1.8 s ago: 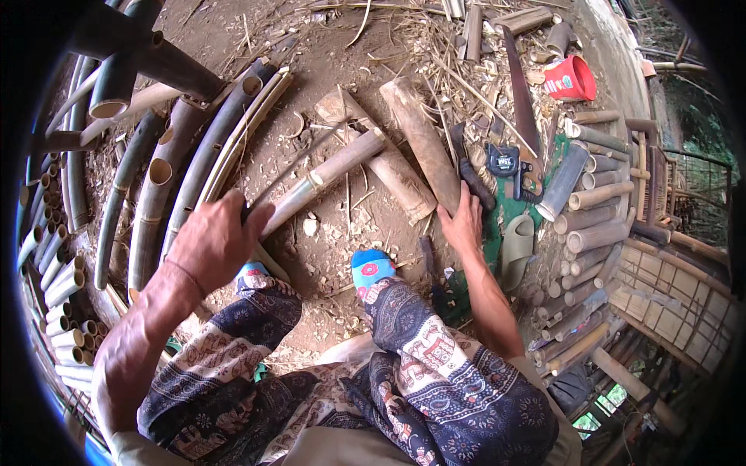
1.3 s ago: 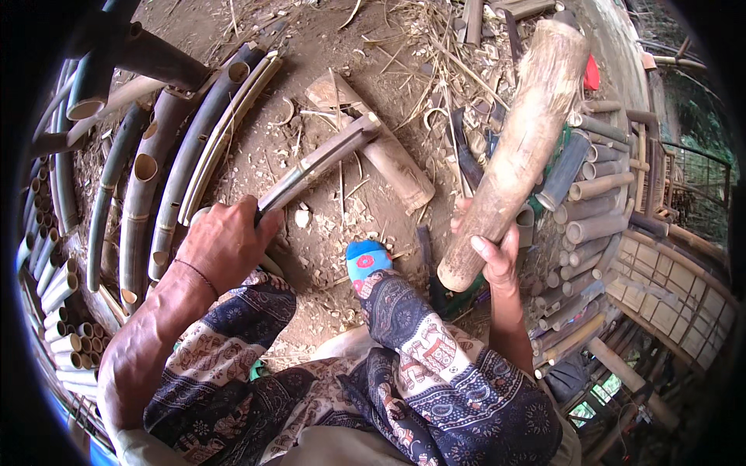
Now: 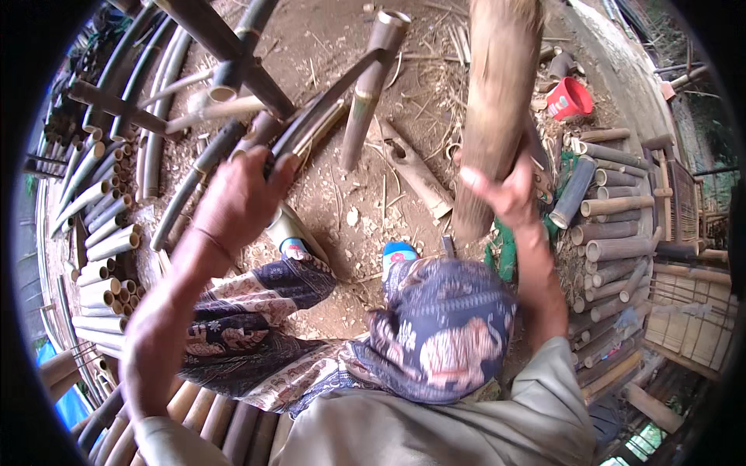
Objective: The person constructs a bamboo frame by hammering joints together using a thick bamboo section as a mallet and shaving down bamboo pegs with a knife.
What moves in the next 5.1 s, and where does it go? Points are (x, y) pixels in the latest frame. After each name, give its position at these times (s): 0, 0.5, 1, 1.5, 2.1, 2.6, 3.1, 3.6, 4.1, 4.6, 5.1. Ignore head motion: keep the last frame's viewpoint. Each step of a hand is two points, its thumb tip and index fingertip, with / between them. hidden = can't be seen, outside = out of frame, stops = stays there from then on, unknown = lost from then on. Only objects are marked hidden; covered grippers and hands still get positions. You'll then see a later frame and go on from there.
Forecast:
thick wooden log mallet: (499, 111) (306, 53) (322, 132) (332, 143) (330, 101) (411, 110) (425, 167) (425, 170) (414, 175) (508, 198) (498, 203)
machete with dark handle: (317, 107) (313, 152) (320, 177) (331, 194) (335, 186) (302, 186) (319, 199) (320, 225) (328, 155) (351, 186) (351, 160)
short slotted bamboo tube: (368, 91) (334, 123) (319, 99) (322, 96) (340, 136) (350, 147) (355, 178) (361, 182) (370, 175) stops
left hand: (295, 159)/(273, 177) (320, 202)/(309, 214) (323, 209)/(317, 224) (329, 216)/(321, 229) (335, 222)/(327, 238) (288, 203)/(267, 222) (302, 216)/(282, 222) (306, 241)/(291, 243) (339, 201)/(321, 195) (342, 201)/(324, 193) (331, 177)/(310, 189)
right hand: (465, 176)/(487, 123) (368, 136)/(377, 53) (368, 155)/(349, 99) (374, 168)/(355, 116) (369, 146)/(367, 93) (416, 176)/(445, 123) (420, 200)/(444, 168) (419, 206)/(445, 175) (409, 214)/(436, 186) (488, 257)/(507, 230) unknown

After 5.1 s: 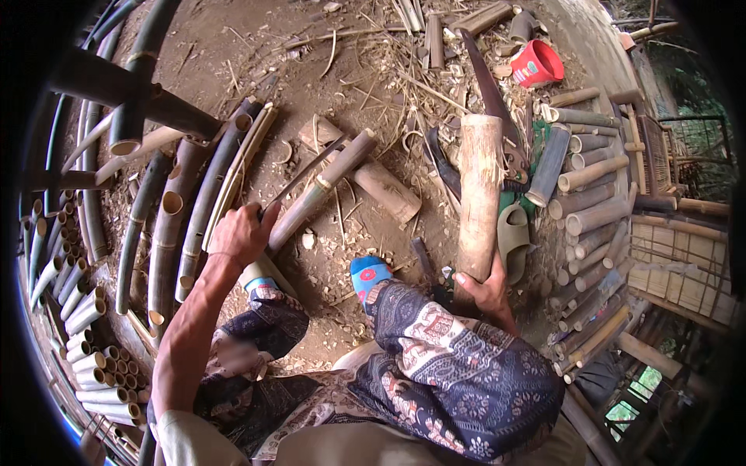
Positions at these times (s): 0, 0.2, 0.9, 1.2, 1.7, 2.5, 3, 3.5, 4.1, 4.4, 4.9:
thick wooden log mallet: (476, 200) (471, 202) (456, 197) (454, 197) (439, 169) (381, 180) (445, 147) (451, 109) (222, 154) (260, 185) (276, 168)
machete with dark handle: (297, 177) (303, 188) (302, 192) (305, 193) (310, 184) (307, 181) (309, 178) (252, 160) (267, 206) (275, 225) (279, 216)
short slotted bamboo tube: (323, 184) (323, 184) (323, 184) (323, 184) (323, 184) (323, 184) (320, 187) (309, 99) (277, 113) (274, 113) (264, 98)
left hand: (277, 206)/(257, 220) (279, 217)/(259, 231) (280, 218)/(260, 233) (281, 218)/(261, 233) (289, 212)/(263, 231) (291, 197)/(268, 202) (288, 193)/(267, 196) (244, 239)/(232, 257) (274, 257)/(273, 268) (280, 254)/(279, 267) (284, 252)/(284, 267)

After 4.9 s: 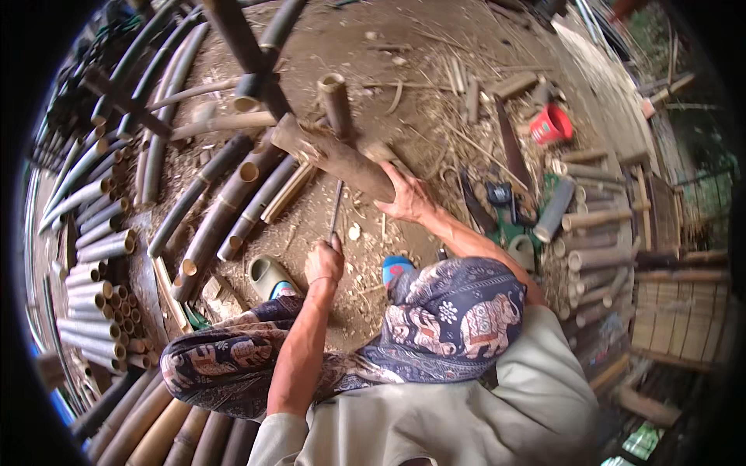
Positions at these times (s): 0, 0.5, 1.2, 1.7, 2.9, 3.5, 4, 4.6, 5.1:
thick wooden log mallet: (352, 165) (446, 196) stops
machete with dark handle: (337, 210) (382, 205) (374, 220) (387, 217) (412, 193) (410, 198) (442, 205) (477, 295) (470, 296)
short slotted bamboo tube: (340, 122) (357, 127) (316, 154) (336, 140) (357, 147) (371, 148) (318, 175) (389, 174) (356, 205)
left hand: (335, 237)/(328, 254) (383, 220)/(375, 236) (308, 113)/(309, 118) (325, 99)/(326, 106) (375, 117)/(361, 116) (395, 128)/(381, 121) (314, 166)/(301, 149) (360, 207)/(357, 184) (335, 223)/(333, 199)
right hand: (382, 207)/(385, 165) (415, 230)/(424, 219) (382, 238)/(393, 238) (390, 237)/(401, 238) (428, 221)/(441, 216) (436, 218)/(445, 212) (446, 222)/(455, 229) (479, 335)/(491, 324) (450, 325)/(457, 307)

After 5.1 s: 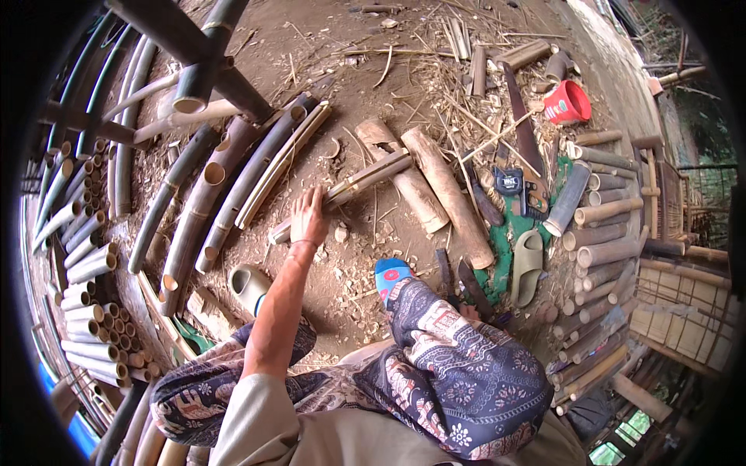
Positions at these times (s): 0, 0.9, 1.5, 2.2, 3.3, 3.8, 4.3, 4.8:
thick wooden log mallet: (449, 196) (441, 171) (550, 205) (438, 183) (502, 133) (521, 124) (405, 147) (408, 165)
blue-handled chisel: (445, 276) (428, 195) (407, 214) (395, 194) (325, 153) (352, 156) (367, 165) (346, 174)
left hand: (322, 213)/(318, 186) (449, 211)/(461, 178) (428, 205)/(413, 208) (410, 190)/(403, 184) (341, 126)/(336, 127) (369, 134)/(361, 142) (388, 152)/(382, 143) (365, 155)/(362, 154)
right hand: (451, 317)/(460, 299) (458, 215)/(475, 198) (517, 247)/(529, 203) (438, 252)/(447, 220) (482, 191)/(478, 173) (484, 179)/(482, 142) (421, 192)/(434, 128) (415, 204)/(430, 145)

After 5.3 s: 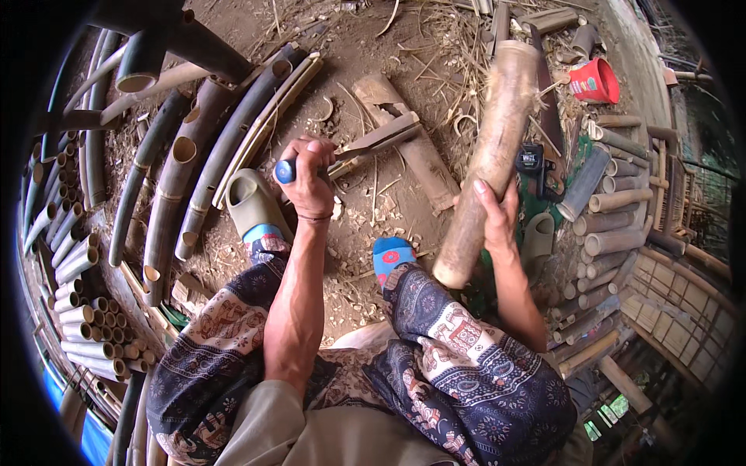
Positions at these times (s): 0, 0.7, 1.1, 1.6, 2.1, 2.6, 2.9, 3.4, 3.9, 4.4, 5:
thick wooden log mallet: (492, 157) (437, 179) (411, 212) (383, 216) (452, 90) stops
short slotted bamboo tube: (356, 151) (356, 151) (356, 151) (356, 151) (356, 151) (351, 156) (342, 244) (356, 261) stops
blue-handled chisel: (305, 167) (306, 177) (286, 171) (317, 189) (464, 179) (644, 295) (474, 312) (420, 348) (418, 358) (382, 304) (361, 262)
left hand: (311, 146)/(317, 164) (312, 156)/(318, 172) (285, 152)/(288, 170) (328, 162)/(325, 178) (478, 221)/(505, 211) (307, 212)/(298, 185) (357, 273)/(373, 278) (353, 286)/(394, 288) (358, 288)/(395, 284) (362, 288)/(395, 282) (356, 289)/(397, 291)
right hand: (468, 187)/(475, 165) (434, 223)/(456, 186) (421, 270)/(435, 220) (410, 256)/(431, 205) (459, 194)/(455, 164) (634, 317)/(633, 285) (479, 352)/(490, 317) (439, 385)/(442, 360) (435, 392)/(438, 370) (399, 331)/(403, 307) (372, 275)/(376, 256)

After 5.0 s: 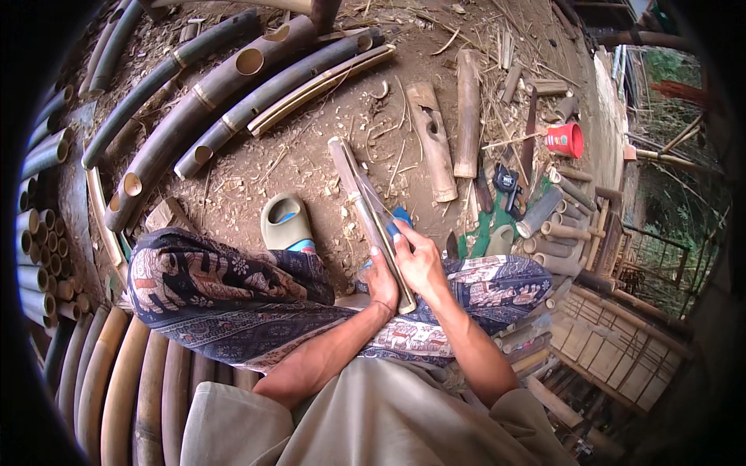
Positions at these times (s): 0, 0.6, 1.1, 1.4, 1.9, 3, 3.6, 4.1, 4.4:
short slotted bamboo tube: (369, 221) (376, 219) (375, 220) (371, 213) (371, 207) (407, 156) (376, 230) (372, 224) (371, 223)
blue-handled chisel: (385, 219) (428, 213) (409, 281) (394, 241) (400, 252) (453, 134) (440, 238) (414, 281) (411, 275)
left hand: (369, 246)/(396, 259) (370, 244)/(403, 261) (369, 243)/(398, 259) (373, 242)/(395, 255) (373, 245)/(394, 251) (402, 235)/(384, 222) (366, 220)/(391, 243) (368, 228)/(388, 241) (369, 229)/(387, 243)
right hand: (396, 230)/(396, 218) (436, 240)/(440, 219) (425, 316)/(424, 291) (406, 275)/(407, 252) (410, 278)/(410, 255) (434, 135)/(433, 127) (449, 291)/(453, 261) (421, 318)/(420, 293) (420, 310)/(417, 287)

